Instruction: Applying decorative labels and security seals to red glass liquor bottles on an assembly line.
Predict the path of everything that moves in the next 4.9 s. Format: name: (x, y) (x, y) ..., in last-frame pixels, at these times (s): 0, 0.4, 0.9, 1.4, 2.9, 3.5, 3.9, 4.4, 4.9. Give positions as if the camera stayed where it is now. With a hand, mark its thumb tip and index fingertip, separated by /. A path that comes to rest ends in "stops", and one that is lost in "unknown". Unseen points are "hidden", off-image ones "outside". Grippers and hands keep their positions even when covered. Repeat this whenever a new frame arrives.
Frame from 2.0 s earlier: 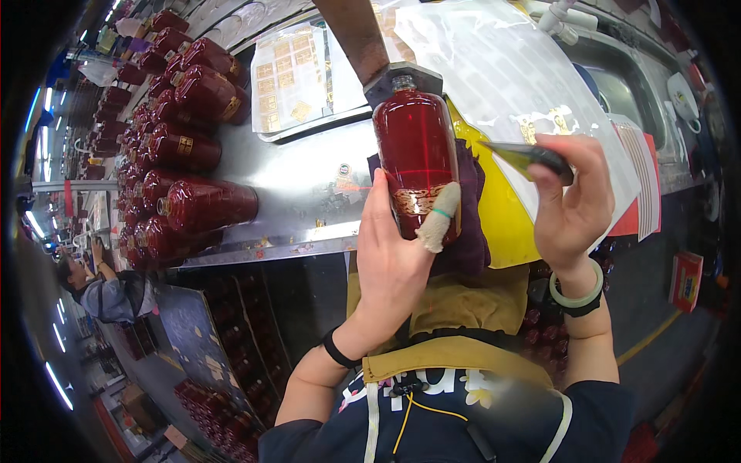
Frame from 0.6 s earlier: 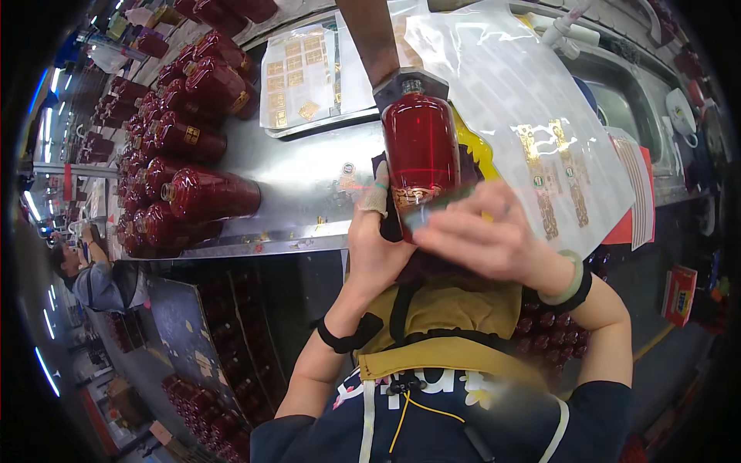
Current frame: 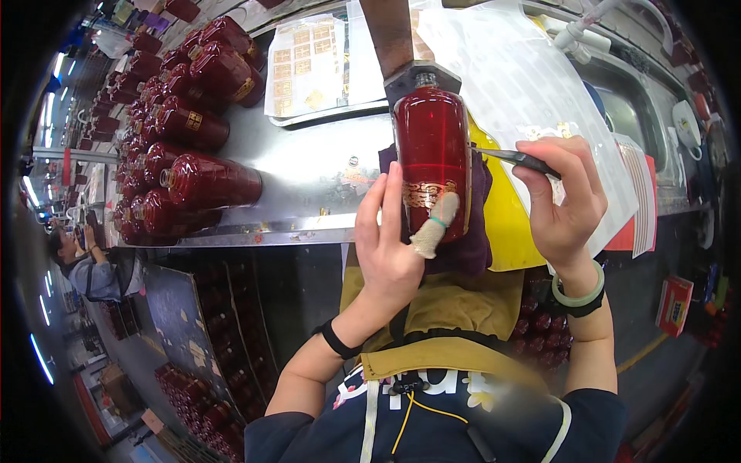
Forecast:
green scraper with black grip: (519, 160) (418, 255) (464, 140) (430, 261) (443, 234) (458, 243) (533, 196) (480, 212) (434, 274)
left hand: (424, 218)/(449, 196) (425, 227)/(386, 175) (435, 223)/(403, 167) (433, 226)/(394, 163) (427, 236)/(393, 174) (425, 227)/(396, 170) (425, 232)/(438, 216) (428, 236)/(430, 214) (428, 231)/(388, 168)
right hand: (511, 167)/(521, 147) (444, 245)/(431, 228) (464, 184)/(460, 168) (463, 250)/(448, 240) (466, 247)/(449, 249) (470, 267)/(452, 261) (526, 199)/(540, 185) (495, 218)/(495, 207) (458, 277)/(445, 266)

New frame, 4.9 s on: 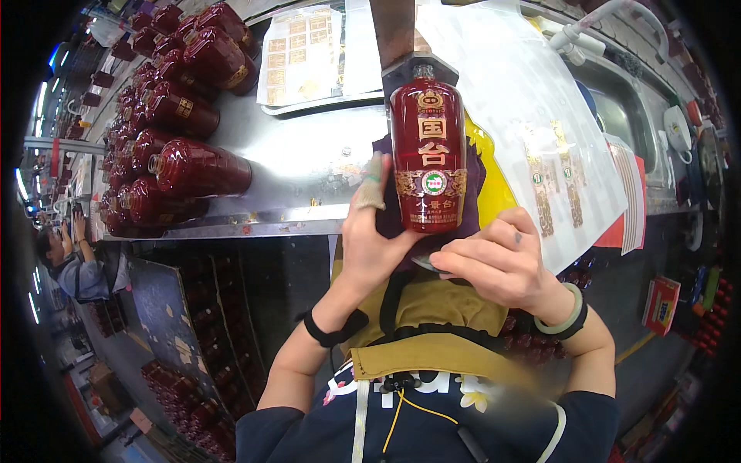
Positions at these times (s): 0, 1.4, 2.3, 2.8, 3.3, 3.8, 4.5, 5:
green scraper with black grip: (428, 264) (468, 243) (486, 212) (496, 193) hidden hidden hidden hidden
left hand: (420, 222)/(382, 158) (307, 108)/(313, 79) (432, 200)/(421, 129) (430, 196)/(420, 136) (328, 30)/(304, 6) outside outside outside
right hand: (453, 268)/(440, 255) (425, 246)/(436, 192) (444, 194)/(451, 177) (461, 184)/(467, 186) (603, 82)/(609, 86) (598, 117)/(600, 115) outside outside

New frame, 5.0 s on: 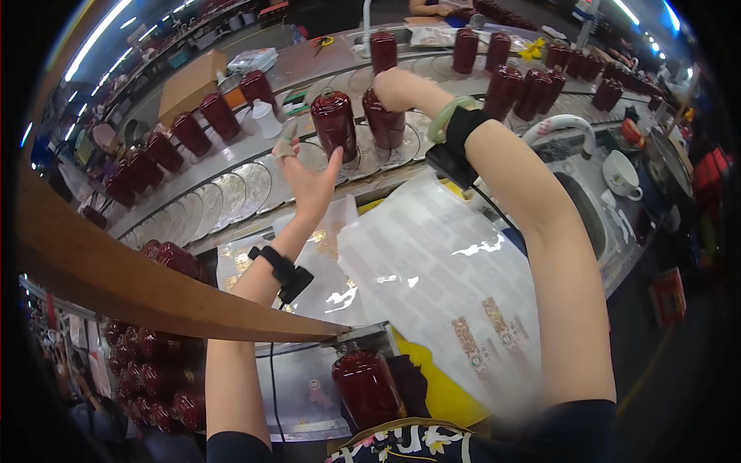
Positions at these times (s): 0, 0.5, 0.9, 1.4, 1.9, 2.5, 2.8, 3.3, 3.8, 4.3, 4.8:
green scraper with black grip: hidden hidden hidden (440, 381) (423, 400) (425, 373) (419, 376) (421, 372) stops
square gold decal: hidden hidden (443, 316) (411, 371) (374, 385) (379, 386) (383, 382) (376, 382) (379, 380) stops
red glass bottle: (335, 125) (305, 209) (238, 356) (237, 386) stops
left hand: (336, 148)/(290, 126) (346, 229)/(305, 185) (279, 359)/(230, 338) (261, 394)/(218, 395) (351, 389)/(334, 351) (362, 385)/(336, 341) (364, 381)/(336, 341) (368, 390)/(335, 343) (361, 386)/(336, 341) stops
right hand: (387, 100)/(384, 97) (320, 185)/(309, 172) (460, 312)/(420, 302) (424, 369)/(409, 360) (387, 397)/(388, 375) (393, 375)/(389, 340) (388, 380)/(386, 344) (389, 377)/(390, 340) (383, 378)/(390, 337) stops

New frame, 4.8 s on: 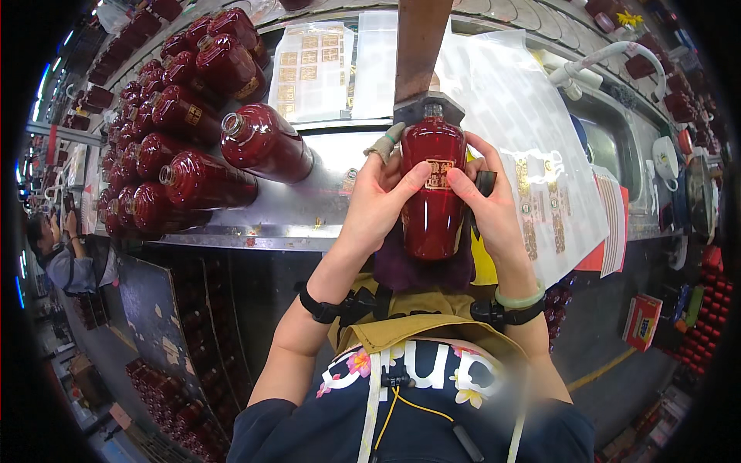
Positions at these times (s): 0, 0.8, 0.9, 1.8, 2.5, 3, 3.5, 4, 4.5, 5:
green scraper with black grip: (485, 182) (485, 182) (485, 182) (473, 219) (459, 228) (500, 183) (486, 184) (488, 178) (441, 142) (423, 223)
left hand: (427, 168)/(403, 129) (426, 169)/(402, 129) (426, 168)/(402, 128) (432, 183)/(401, 132) (432, 182)/(401, 131) (398, 153)/(397, 124) (423, 160)/(401, 129) (442, 180)/(404, 131) (458, 213)/(403, 148) (441, 247)/(389, 173)
right hand: (446, 175)/(461, 138) (447, 175)/(461, 139) (447, 174)/(462, 138) (476, 204)/(475, 182) (456, 215)/(461, 195) (505, 173)/(498, 154) (449, 181)/(464, 177) (480, 163)/(485, 141) (467, 172)/(449, 152) (450, 220)/(430, 219)

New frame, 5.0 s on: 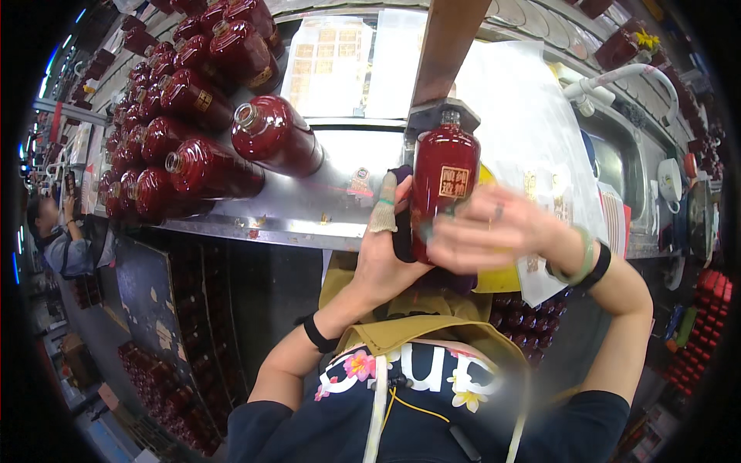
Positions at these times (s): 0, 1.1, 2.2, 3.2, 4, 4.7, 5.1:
red glass bottle: (445, 188) (438, 194) (437, 185) (438, 194) (100, 95) (225, 89) (221, 93)
green scraper with black grip: (431, 229) (524, 183) (509, 157) (427, 116) (555, 182) (531, 205) (523, 197)
left hand: (445, 253)/(399, 176) (459, 177)/(424, 137) (464, 248)/(459, 185) (353, 190)/(387, 148) (96, 91)/(95, 28) (229, 98)/(213, 56) (202, 124)/(169, 86)
right hand: (457, 228)/(438, 226) (522, 177)/(533, 158) (509, 151)/(514, 135) (450, 154)/(441, 140) (559, 176)/(566, 160) (534, 197)/(546, 183) (523, 197)/(531, 186)

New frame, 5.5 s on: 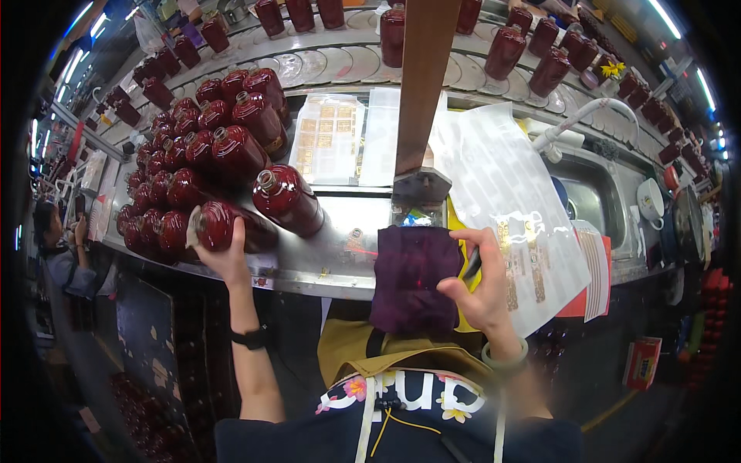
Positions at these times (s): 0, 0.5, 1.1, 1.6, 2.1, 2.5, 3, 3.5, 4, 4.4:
green scraper with black grip: (471, 265) (458, 280) (445, 294) (440, 295) (446, 290) (490, 263) (465, 212) (467, 216) (468, 217) (476, 236)
red glass bottle: (232, 228) (420, 267) (425, 244) stops
long gold lettering decal: hidden hidden hidden hidden (384, 183) (425, 223) (428, 231) (429, 236) stops
left hand: (237, 222)/(199, 211) (418, 227)/(414, 224) (378, 155)/(376, 136) (418, 165)/(420, 148) (381, 191)/(378, 183) (417, 242)/(425, 231) (431, 245)/(405, 205) (434, 250)/(410, 211) (434, 251)/(411, 215) (418, 229)/(403, 202)
right hand: (440, 271)/(456, 240) (414, 327)/(445, 257) (422, 294)/(451, 236) (419, 298)/(447, 239) (422, 299)/(451, 232) (457, 270)/(470, 224) (431, 209)/(438, 192) (431, 213)/(439, 196) (431, 211)/(439, 197) (447, 224)/(454, 202)

